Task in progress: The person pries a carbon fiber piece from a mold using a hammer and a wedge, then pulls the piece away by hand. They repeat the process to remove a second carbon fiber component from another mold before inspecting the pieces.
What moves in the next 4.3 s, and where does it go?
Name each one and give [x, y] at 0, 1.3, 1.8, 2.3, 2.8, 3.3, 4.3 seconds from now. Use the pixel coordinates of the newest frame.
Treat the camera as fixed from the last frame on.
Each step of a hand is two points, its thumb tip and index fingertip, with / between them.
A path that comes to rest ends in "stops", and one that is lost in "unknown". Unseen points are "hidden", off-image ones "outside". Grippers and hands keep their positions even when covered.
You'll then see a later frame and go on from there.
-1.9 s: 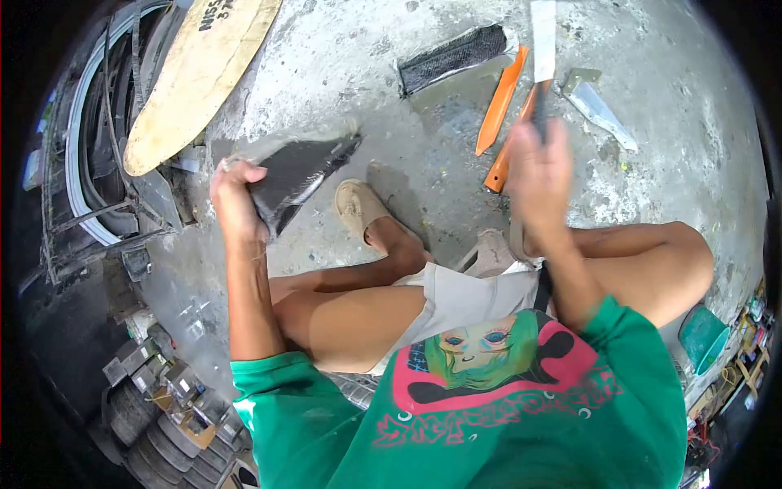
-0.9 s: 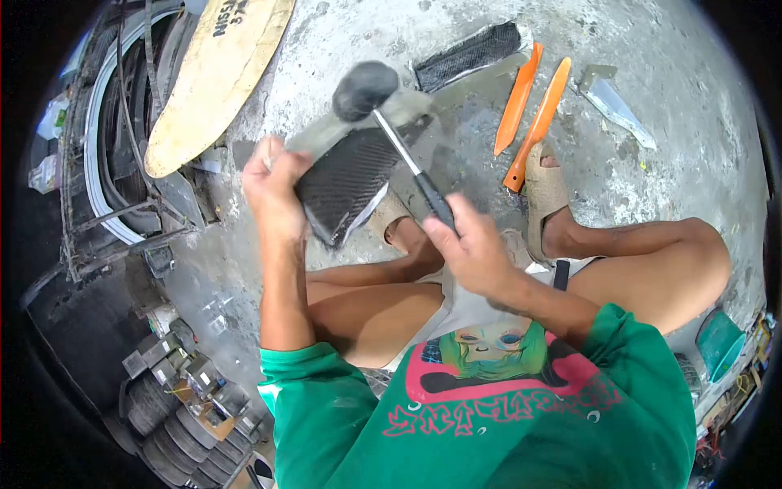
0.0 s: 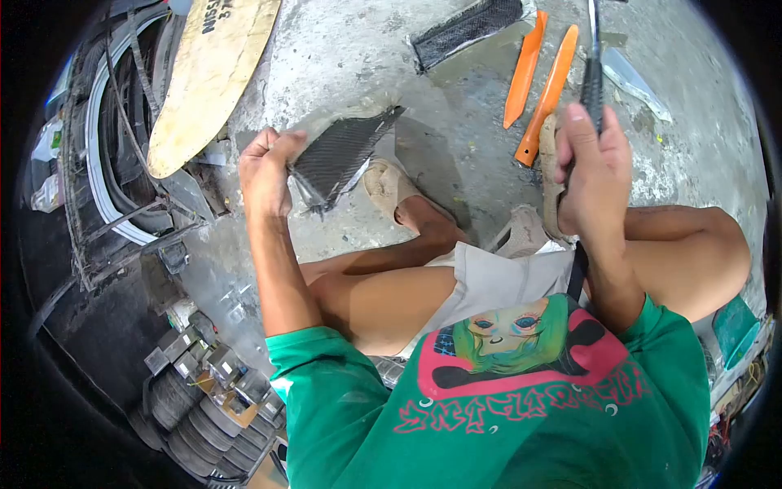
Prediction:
pale mold with carbon fiber piece: [332, 149] [323, 161] [349, 172] [343, 168] [377, 178] [429, 177] [400, 172]
black rubber mallet: [594, 31] [614, 61] [540, 63] [525, 64] [561, 93] [590, 121] [590, 121]
left hand: [295, 133]/[282, 152] [247, 160]/[234, 196] [197, 221]/[209, 237] [200, 212]/[207, 234] [239, 198]/[234, 222] [294, 198]/[278, 230] [314, 173]/[297, 208]
right hand: [577, 104]/[570, 113] [569, 108]/[567, 115] [528, 119]/[529, 131] [525, 122]/[530, 131] [571, 106]/[574, 89] [477, 178]/[485, 155] [483, 186]/[483, 176]

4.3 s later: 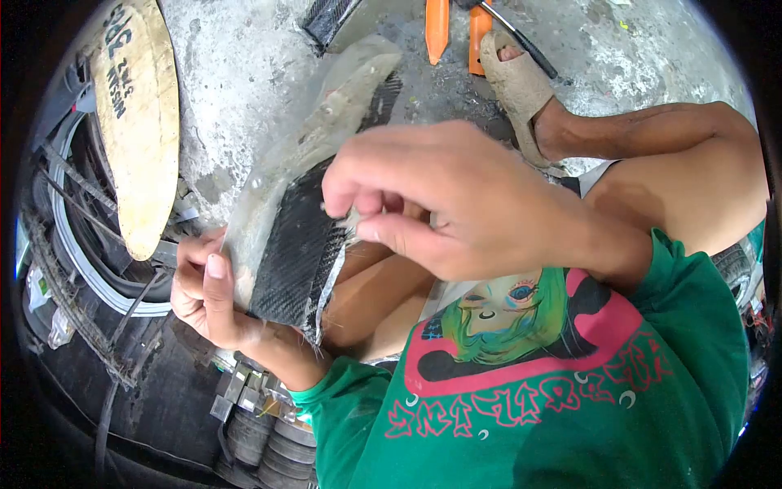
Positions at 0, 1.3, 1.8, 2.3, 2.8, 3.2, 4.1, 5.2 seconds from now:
pale mold with carbon fiber piece: [303, 202] [318, 199] [317, 194] [321, 195] [305, 187] [313, 193] [300, 192] [303, 215]
left hand: [214, 260]/[220, 294] [219, 302]/[228, 314] [218, 309]/[225, 319] [224, 306]/[232, 317] [204, 295]/[218, 306] [208, 308]/[218, 319] [191, 310]/[181, 302] [194, 372]/[201, 370]
right hand: [376, 199]/[367, 190] [364, 206]/[362, 179] [368, 188]/[372, 152] [373, 185]/[371, 156] [358, 190]/[342, 139] [360, 192]/[368, 158] [369, 168]/[348, 143] [375, 195]/[361, 196]

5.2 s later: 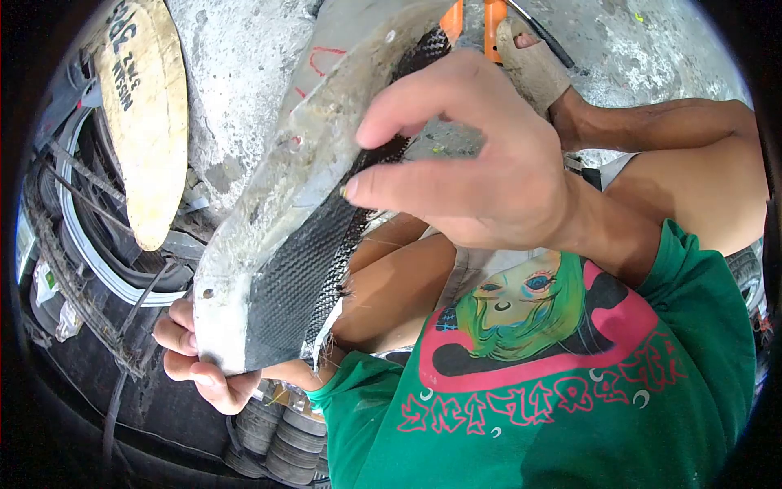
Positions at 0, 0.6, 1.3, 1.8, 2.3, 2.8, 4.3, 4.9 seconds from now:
pale mold with carbon fiber piece: [315, 202] [322, 119] [391, 118] [383, 131] [394, 70] [284, 134] [306, 133] [232, 188]
black rubber mallet: [527, 17] [527, 17] [527, 17] [527, 17] [527, 17] [511, 2] hidden hidden
left hand: [199, 365]/[207, 363] [223, 258]/[235, 250] [364, 121]/[357, 106] [338, 147]/[358, 119] [357, 115]/[366, 116] [305, 165]/[282, 147] [311, 167]/[292, 136] [264, 268]/[224, 219]
right hand: [393, 179]/[379, 179] [358, 119]/[349, 125] [403, 147]/[421, 134] [415, 165]/[408, 134] [431, 47]/[428, 51] [530, 26]/[536, 20] unknown

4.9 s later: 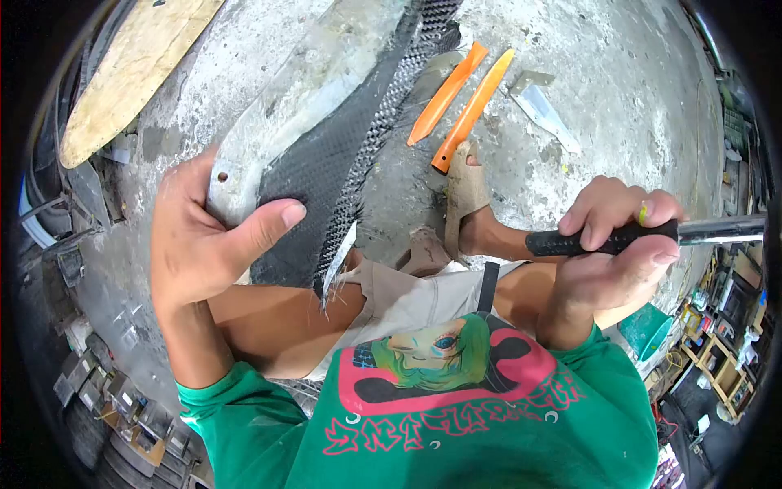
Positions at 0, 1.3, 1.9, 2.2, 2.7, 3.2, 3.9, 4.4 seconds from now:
pale mold with carbon fiber piece: [328, 128] [257, 131] [302, 132] [295, 142] [293, 152] [324, 169] [325, 186] [322, 188]
black rubber mallet: [721, 230] [491, 59] [390, 83] [684, 162] [548, 73] [507, 103] stops
left hand: [300, 205]/[281, 146] [256, 148]/[232, 136] [286, 157]/[264, 150] [287, 164]/[269, 152] [275, 188]/[268, 160] [276, 267]/[272, 192] [271, 289]/[256, 199] [272, 281]/[260, 196]
right hand: [687, 262]/[647, 189] [481, 142]/[476, 147] [399, 152]/[408, 151] [521, 167]/[506, 155] [524, 115]/[505, 135] [481, 167]/[484, 166] [472, 169]/[472, 168] [469, 164]/[469, 162]

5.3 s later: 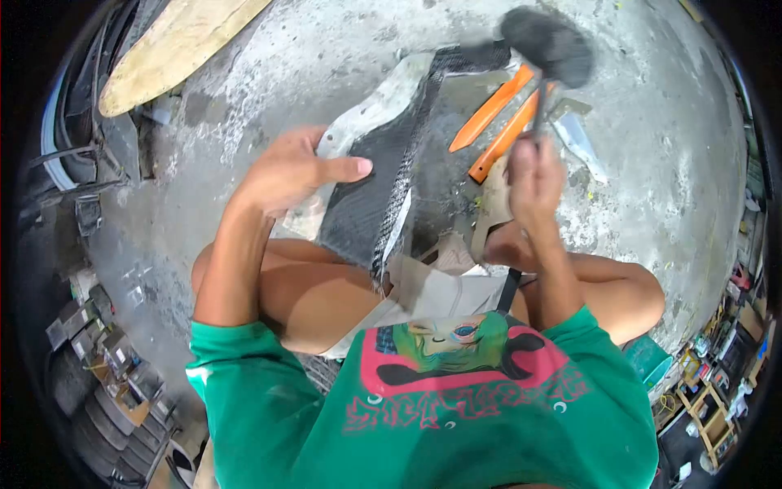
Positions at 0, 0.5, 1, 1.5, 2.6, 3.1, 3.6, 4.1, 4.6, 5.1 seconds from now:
pale mold with carbon fiber piece: [376, 147] [401, 140] [444, 165] [454, 175] [445, 180] [442, 177] [437, 176] [438, 169] [437, 162] [429, 138]
black rubber mallet: [541, 95] [607, 116] [532, 143] hidden [527, 217] [528, 159] [524, 154] [520, 152] [514, 145] [515, 114]
left hand: [366, 163]/[361, 149] [352, 206]/[351, 151] [375, 237]/[378, 168] [378, 244]/[376, 172] [371, 246]/[363, 170] [371, 239]/[369, 170] [368, 232]/[372, 168] [371, 223]/[376, 167] [374, 218]/[380, 166] [378, 211]/[380, 161]
right hand: [518, 142]/[517, 147] [584, 147]/[565, 152] [519, 143]/[518, 158] [515, 142]/[515, 156] [509, 146]/[509, 157] [508, 147]/[507, 157] [504, 147]/[506, 159] stops

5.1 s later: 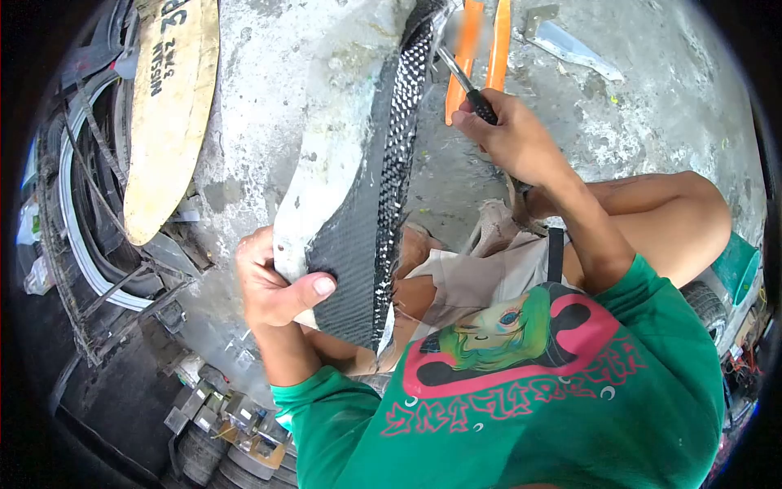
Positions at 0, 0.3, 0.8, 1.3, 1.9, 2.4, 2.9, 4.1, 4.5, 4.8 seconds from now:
pale mold with carbon fiber piece: [351, 177] [337, 173] [314, 178] [286, 166] [289, 169] [290, 170] [295, 171] [349, 203] [348, 206] [324, 198]
black rubber mallet: [456, 71] [455, 73] [450, 75] [445, 79] [445, 81] [445, 84] [443, 82] [434, 98] [436, 86] [472, 69]
left hand: [331, 277]/[320, 225] [331, 258]/[317, 211] [314, 204]/[305, 186] [273, 179]/[277, 189] [271, 177]/[276, 181] [274, 178]/[280, 185] [279, 178]/[284, 179] [337, 205]/[345, 190] [326, 196]/[334, 186] [288, 184]/[305, 179]
right hand: [456, 116]/[472, 118] [456, 116]/[468, 120] [453, 120]/[465, 123] [448, 123]/[460, 123] [448, 127]/[460, 126] [448, 128]/[459, 129] [447, 130]/[459, 129] [442, 190]/[451, 175] [448, 160]/[459, 150] [477, 115]/[494, 119]

